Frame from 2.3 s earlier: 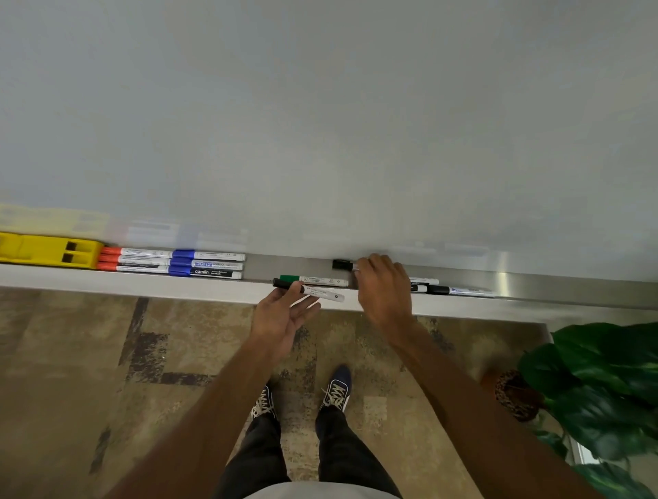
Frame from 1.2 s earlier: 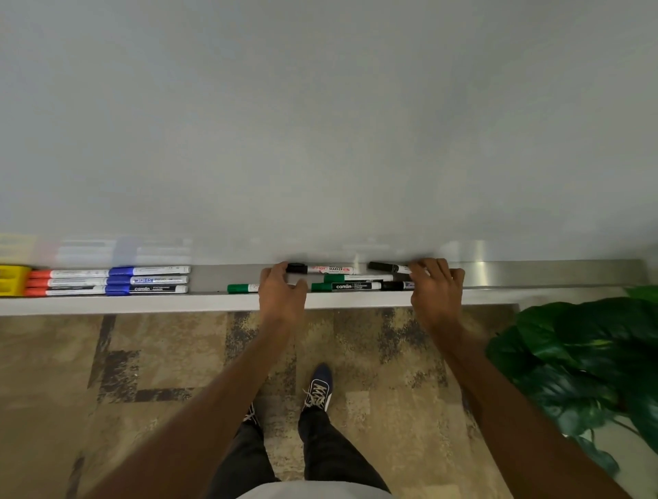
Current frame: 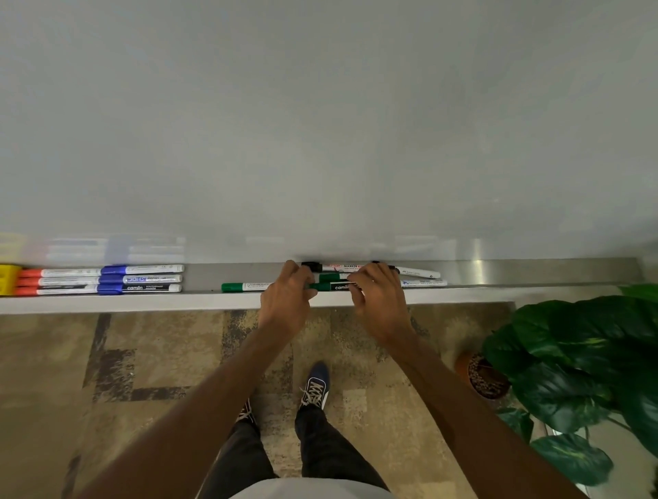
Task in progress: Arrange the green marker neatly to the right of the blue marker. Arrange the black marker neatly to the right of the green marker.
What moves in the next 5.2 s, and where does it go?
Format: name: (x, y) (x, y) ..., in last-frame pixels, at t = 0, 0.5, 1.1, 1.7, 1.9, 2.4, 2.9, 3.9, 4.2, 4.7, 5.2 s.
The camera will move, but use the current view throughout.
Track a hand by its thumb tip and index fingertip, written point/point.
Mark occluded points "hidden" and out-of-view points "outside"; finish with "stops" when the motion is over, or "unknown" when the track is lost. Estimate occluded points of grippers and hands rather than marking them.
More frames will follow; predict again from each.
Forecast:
green-capped marker: (255, 287) (255, 287) (255, 287) (255, 287) (256, 288) (260, 286) (212, 294) (222, 271) stops
green-capped marker: (340, 286) (311, 283) (285, 294) (235, 312) (210, 317) (192, 324) (192, 320) (209, 288) (206, 291) (214, 288) (219, 287)
green-capped marker: (347, 277) (349, 278) (314, 273) (235, 300) (212, 304) (204, 312) (202, 308) (214, 281) (209, 281) (216, 278) (220, 278)
left hand: (311, 286)/(309, 282) (279, 282)/(277, 275) (255, 278)/(264, 280) (223, 288)/(215, 270) (198, 295)/(191, 278) (178, 307)/(179, 293) (179, 300)/(173, 284) (148, 293)/(147, 284) (213, 318)/(191, 277) (230, 321)/(208, 274) (230, 320)/(211, 276)
right hand: (356, 285)/(355, 283) (374, 283)/(370, 280) (330, 287)/(329, 280) (265, 296)/(262, 295) (272, 286)/(274, 277) (277, 291)/(272, 285) (224, 301)/(221, 301) (244, 280)/(246, 272) (241, 275)/(240, 267) (234, 267)/(241, 277) (253, 274)/(253, 276)

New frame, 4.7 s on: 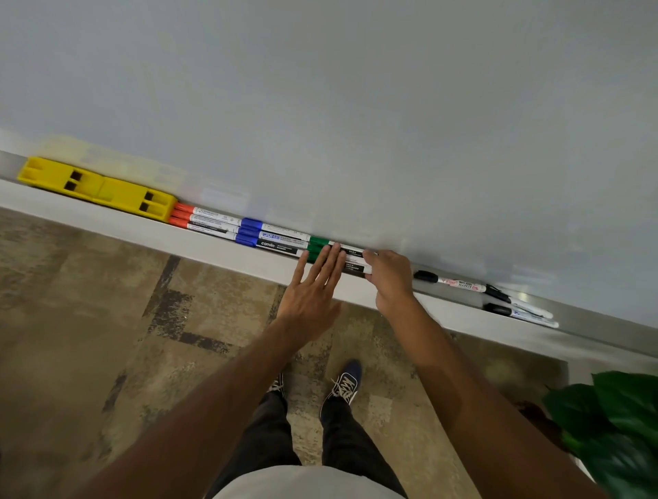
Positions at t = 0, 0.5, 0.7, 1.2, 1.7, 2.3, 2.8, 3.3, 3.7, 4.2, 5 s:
black-capped marker with red print: (449, 281) (449, 281) (451, 281) (440, 282) (410, 279) (423, 297) (462, 317) (482, 310) (476, 320) (459, 326) (408, 297)
black-capped marker: (518, 302) (518, 302) (518, 302) (518, 302) (518, 302) (519, 303) (510, 295) (491, 304) (483, 314) (465, 320) (413, 291)
black-capped marker with blue print: (520, 316) (520, 316) (520, 316) (520, 316) (520, 316) (520, 316) (520, 316) (520, 316) (513, 312) (495, 308) (418, 284)
left hand: (343, 300)/(338, 252) (342, 299)/(337, 254) (348, 300)/(341, 256) (398, 293)/(393, 267) (411, 272)/(420, 276) (432, 289)/(433, 292) (472, 307)/(473, 308) (499, 303)/(499, 301) (487, 306)/(487, 311) (470, 312)/(449, 289) (420, 277)/(401, 256)
right hand: (364, 252)/(364, 262) (385, 263)/(381, 265) (438, 280)/(430, 271) (455, 308)/(442, 289) (428, 288)/(423, 277) (510, 307)/(506, 295) (537, 315)/(519, 298) (518, 312)/(507, 310) (536, 326)/(529, 313) (514, 320)/(516, 314) (434, 292)/(432, 283)

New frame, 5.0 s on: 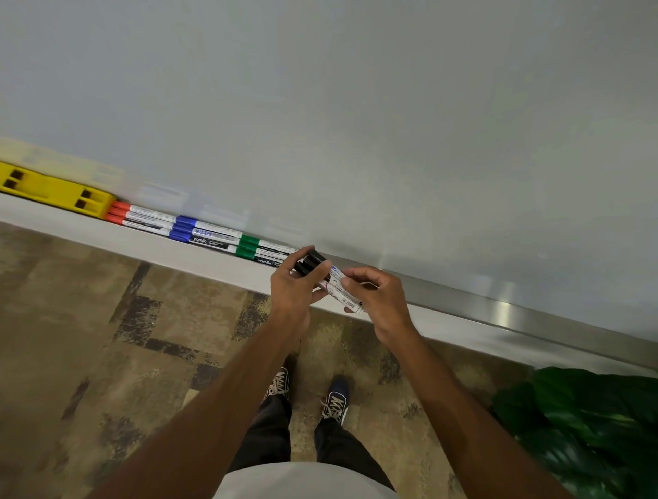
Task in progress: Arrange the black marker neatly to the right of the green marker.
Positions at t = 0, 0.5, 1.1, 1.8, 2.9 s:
black-capped marker with red print: (327, 288) (318, 280) (341, 274) (334, 276) (332, 278)
black-capped marker: (333, 283) (321, 273) (344, 270) (337, 269) (335, 271)
black-capped marker with blue print: (338, 276) (325, 266) (347, 264) (339, 261) (336, 262)
left hand: (331, 267)/(316, 248) (313, 258)/(298, 250) (288, 272)/(285, 258) (334, 317)/(330, 264) (312, 304)/(317, 261)
right hand: (343, 280)/(342, 273) (348, 281)/(349, 275) (369, 275)/(370, 268) (358, 262)/(355, 268) (319, 299)/(341, 271)

